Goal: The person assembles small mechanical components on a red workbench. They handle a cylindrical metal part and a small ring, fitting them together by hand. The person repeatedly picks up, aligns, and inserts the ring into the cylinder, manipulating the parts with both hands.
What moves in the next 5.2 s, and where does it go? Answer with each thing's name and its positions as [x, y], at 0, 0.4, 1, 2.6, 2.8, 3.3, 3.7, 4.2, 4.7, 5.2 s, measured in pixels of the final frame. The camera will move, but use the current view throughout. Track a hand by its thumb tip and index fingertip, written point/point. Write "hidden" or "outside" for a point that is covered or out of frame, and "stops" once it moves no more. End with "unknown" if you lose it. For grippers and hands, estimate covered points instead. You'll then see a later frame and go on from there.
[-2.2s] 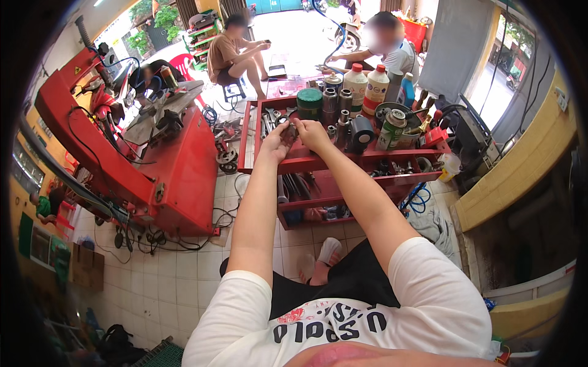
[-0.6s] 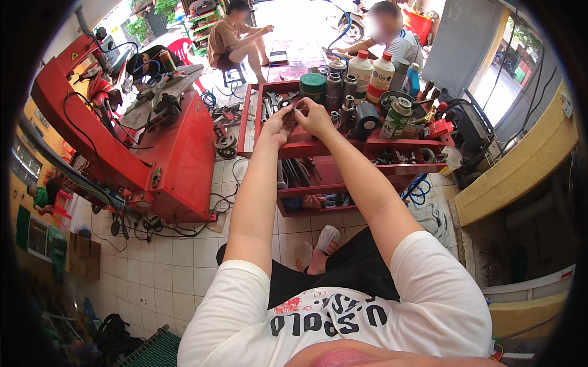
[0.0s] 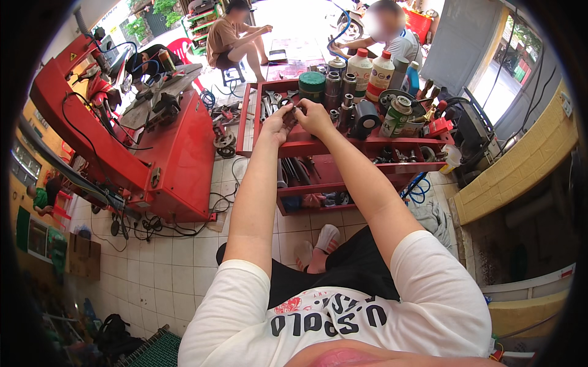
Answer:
cylindrical metal part: [289, 115] [289, 114] [289, 114] [290, 114] [288, 115] [290, 114] [288, 116] [289, 116] [285, 104] [284, 103]

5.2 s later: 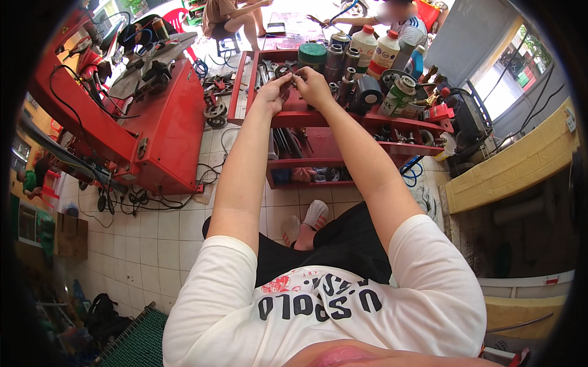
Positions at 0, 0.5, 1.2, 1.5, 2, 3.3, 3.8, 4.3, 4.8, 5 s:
cylindrical metal part: [283, 72] [281, 71] [281, 72] [282, 72] [282, 73] [285, 74] [287, 74] [284, 76] [273, 80] [271, 81]
left hand: [289, 74]/[289, 73] [288, 75]/[285, 73] [289, 75]/[286, 72] [290, 75]/[286, 72] [289, 75]/[287, 72] [288, 72]/[292, 74] [280, 70]/[286, 73] [280, 73]/[284, 80] [264, 77]/[269, 90] [262, 77]/[263, 86]
right hand: [293, 77]/[297, 75] [294, 78]/[296, 77] [294, 76]/[294, 80] [295, 76]/[295, 81] [294, 77]/[293, 83] [293, 80]/[298, 76] [295, 77]/[299, 73] [308, 79]/[310, 76] [300, 92]/[303, 87] [300, 89]/[303, 86]

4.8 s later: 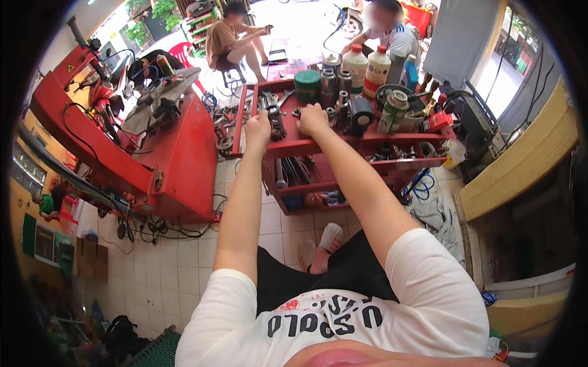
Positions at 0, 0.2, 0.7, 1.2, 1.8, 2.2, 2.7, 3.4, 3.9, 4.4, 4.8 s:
left hand: [264, 110]/[270, 122] [261, 110]/[264, 119] [260, 109]/[266, 111] [261, 106]/[262, 106] [279, 119]/[268, 104] [278, 113]/[266, 100] [287, 117]/[276, 103] [290, 126]/[272, 102] [264, 129]/[258, 114] [267, 123]/[258, 117] [260, 110]/[259, 103]
right hand: [300, 121]/[303, 115] [301, 118]/[303, 114] [293, 108]/[298, 104] [292, 109]/[294, 105] [298, 106]/[298, 104] [298, 105]/[299, 103] [298, 105]/[299, 103] [298, 106]/[296, 104] stops

